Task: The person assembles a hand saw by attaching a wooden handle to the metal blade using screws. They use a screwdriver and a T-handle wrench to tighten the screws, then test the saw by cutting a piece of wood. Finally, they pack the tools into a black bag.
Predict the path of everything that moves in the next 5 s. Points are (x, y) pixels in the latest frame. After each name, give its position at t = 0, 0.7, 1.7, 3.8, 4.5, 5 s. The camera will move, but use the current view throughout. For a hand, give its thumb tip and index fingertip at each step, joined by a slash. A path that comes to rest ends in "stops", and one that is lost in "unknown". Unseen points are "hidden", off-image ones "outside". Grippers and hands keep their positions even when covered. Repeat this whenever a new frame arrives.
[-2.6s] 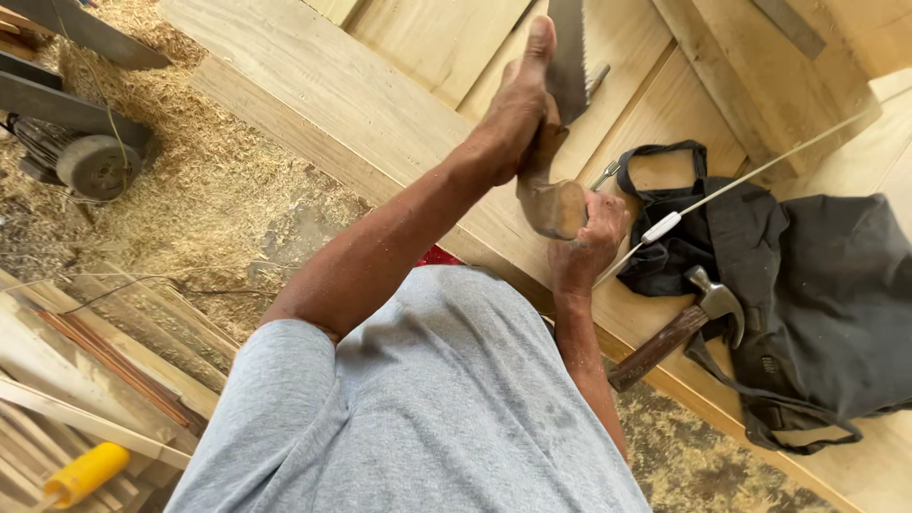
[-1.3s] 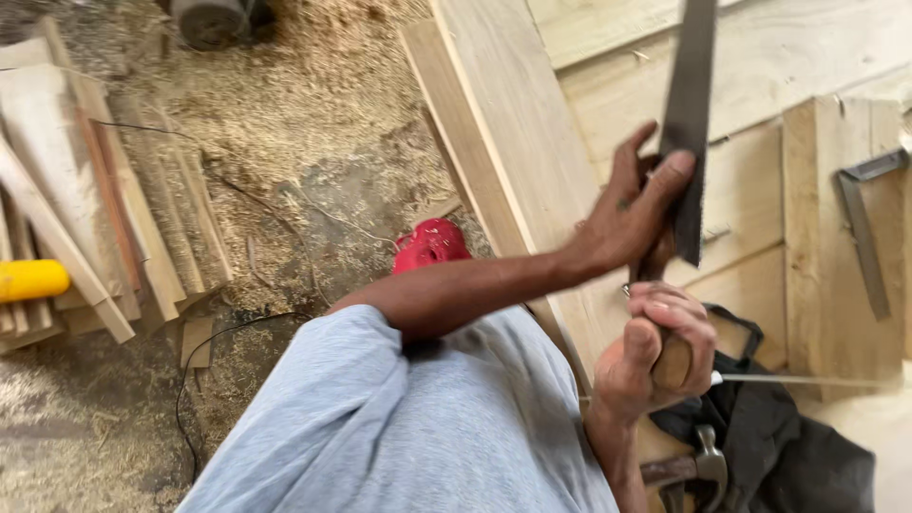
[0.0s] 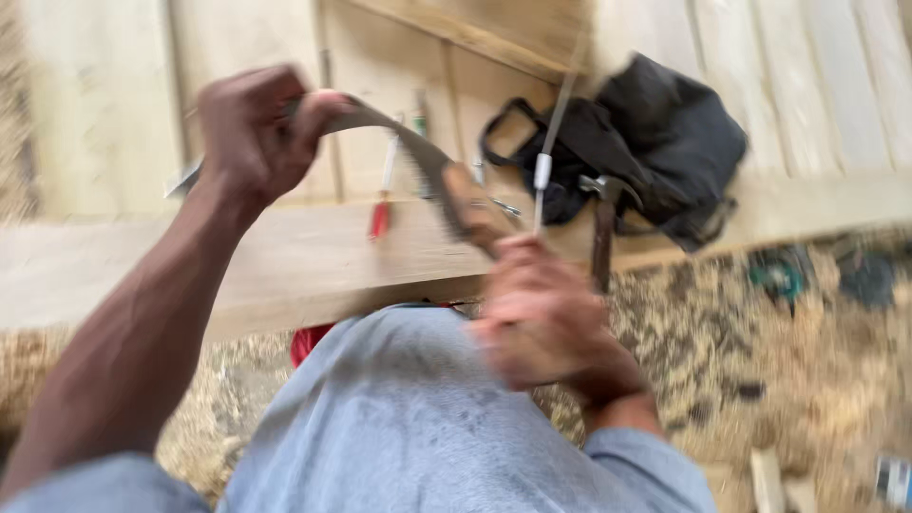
hand saw with wooden handle: (413, 143) (429, 148) (320, 191) (405, 174) (393, 92) (311, 181)
left hand: (344, 112)/(302, 136) (322, 81)/(268, 103) unknown
right hand: (487, 316)/(500, 326) (562, 346)/(563, 358) (485, 364)/(485, 349) (677, 295)/(687, 256) (658, 303)/(667, 270) (535, 396)/(543, 356)

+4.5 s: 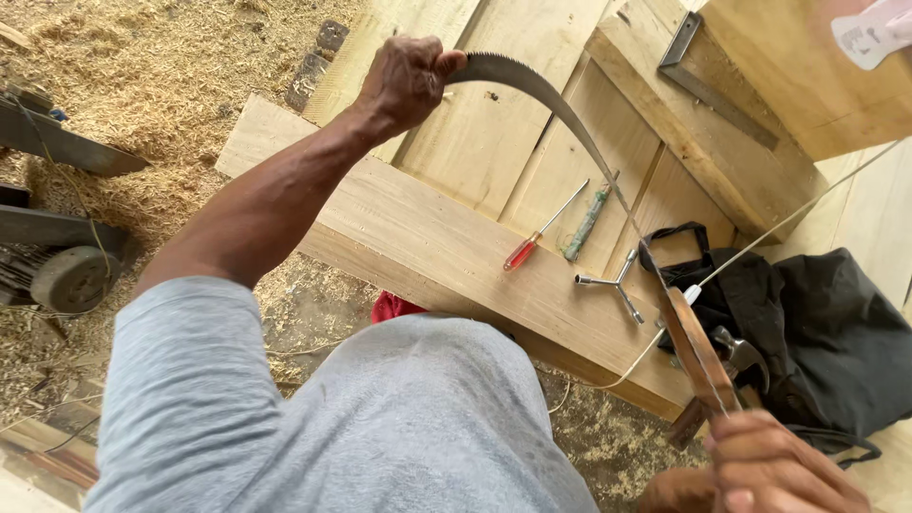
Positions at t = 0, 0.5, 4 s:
hand saw with wooden handle: (606, 171) (532, 216) (503, 240)
right hand: (784, 498)/(808, 471) outside/(661, 482) (523, 500)/(548, 449)

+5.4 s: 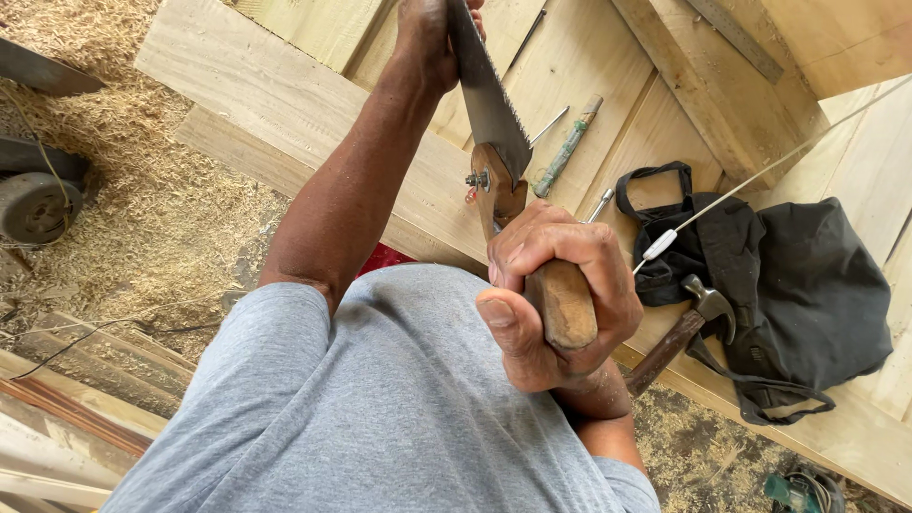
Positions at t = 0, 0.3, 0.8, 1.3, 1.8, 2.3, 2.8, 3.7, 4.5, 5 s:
hand saw with wooden handle: (492, 107) (495, 107) (564, 127) (668, 244) (806, 473) (817, 487) (845, 376) stops
claw hammer: (684, 328) (684, 328) (684, 328) (684, 328) (684, 328) (684, 328) (684, 328) (684, 328) (800, 358) outside
red-handled screwdriver: (542, 133) (542, 133) (542, 133) (542, 133) (542, 133) (542, 133) (648, 216) hidden (780, 309) outside
left hand: outside outside outside (498, 137)/(521, 123) (519, 212)/(519, 180) (496, 219)/(498, 183) (506, 195)/(501, 190) unknown
right hand: (483, 297)/(519, 258) (491, 292)/(525, 257) (650, 272)/(660, 265) (488, 313)/(506, 312) (639, 422)/(640, 437) (763, 486)/(767, 512) (604, 359)/(601, 364) (517, 305)/(533, 301) (611, 328)/(603, 336) (646, 512)/(652, 502)

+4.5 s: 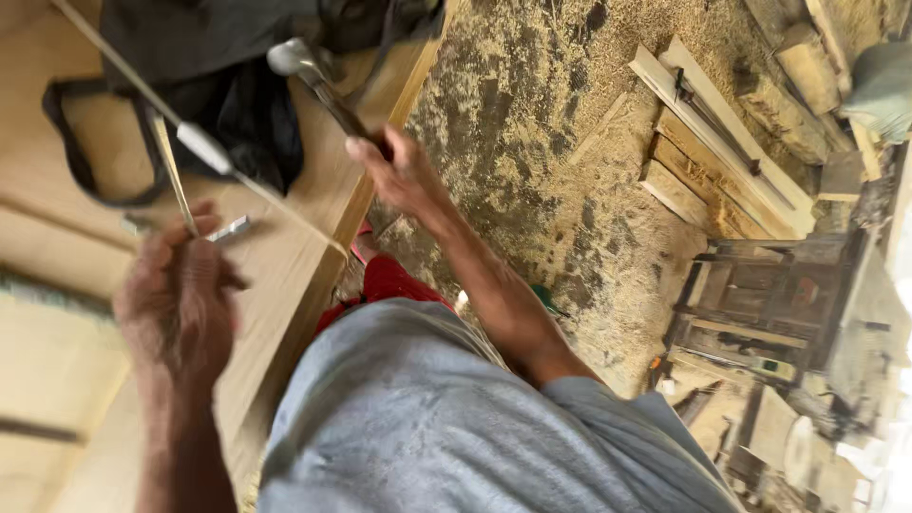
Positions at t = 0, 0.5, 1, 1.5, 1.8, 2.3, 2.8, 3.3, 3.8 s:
claw hammer: (331, 100) (713, 92) (692, 32) (329, 6) hidden hidden hidden hidden hidden
red-handled screwdriver: (182, 207) (625, 137) (623, 46) hidden hidden hidden hidden hidden hidden
green tubular file sheath: (50, 296) (50, 296) (50, 296) (50, 296) (50, 296) (50, 296) (50, 296) (50, 296) (156, 256)
Y-shaped socket wrench: (217, 232) (217, 232) (217, 232) (217, 232) (217, 232) (217, 232) (217, 232) (217, 232) (279, 215)
black fabric tool bag: (228, 64) (228, 64) (390, 42) (293, 15) (245, 84) outside stops
left hand: (201, 240)/(206, 215) (488, 157)/(487, 98) (313, 5)/(309, 12) (154, 45)/(152, 46) outside outside (94, 321)/(79, 316) (186, 225)/(141, 221) (176, 254)/(141, 211)
right hand: (357, 155)/(372, 156) (565, 201)/(558, 187) (536, 80)/(550, 65) outside outside (303, 94)/(308, 68) (368, 161)/(364, 160) (326, 184)/(324, 168) (320, 198)/(298, 178)

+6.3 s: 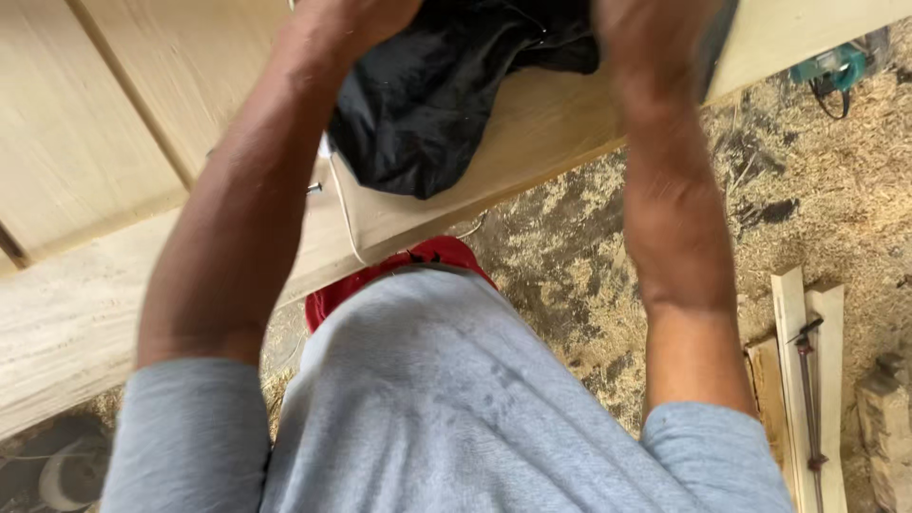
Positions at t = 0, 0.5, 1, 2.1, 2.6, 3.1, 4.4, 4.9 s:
green tubular file sheath: hidden hidden hidden (391, 304) outside outside (182, 247) (171, 315)
black fabric tool bag: (456, 71) hidden hidden (534, 27) (480, 34) (459, 99) stops
yellow-handled screwdriver: hidden hidden (544, 24) hidden (533, 106) stops

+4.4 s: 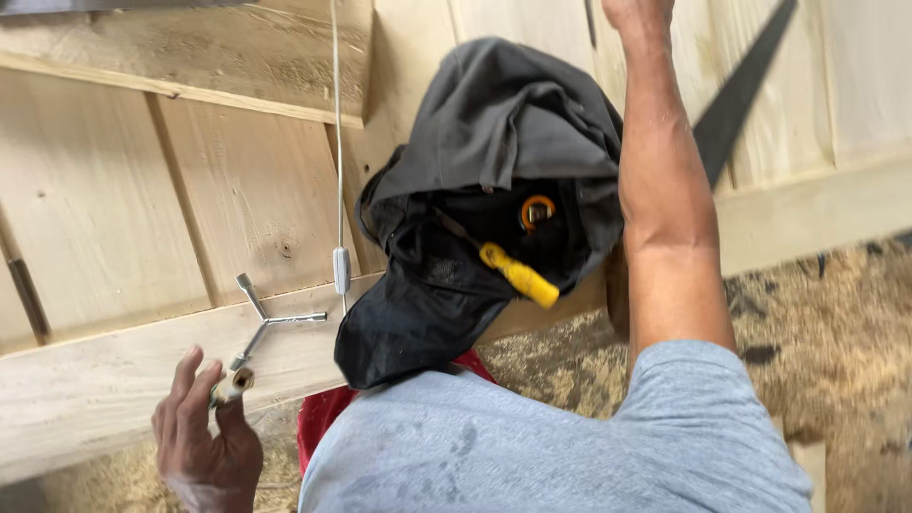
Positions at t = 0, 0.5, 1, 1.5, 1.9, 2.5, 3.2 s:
green tubular file sheath: (228, 388) (270, 408) (280, 410) (274, 403) (264, 413) (459, 449) (497, 468)
Y-shaped socket wrench: (266, 321) (266, 321) (266, 321) (266, 321) (266, 321) (266, 321) (345, 377)
metal file with wooden handle: hidden hidden hidden (406, 443) (294, 467) (501, 371) (567, 412)
left hand: (231, 379)/(214, 367) (291, 407)/(259, 392) (297, 409)/(268, 397) (286, 410)/(265, 392) (283, 419)/(264, 403) (227, 332)/(197, 321) (348, 351)/(340, 350)

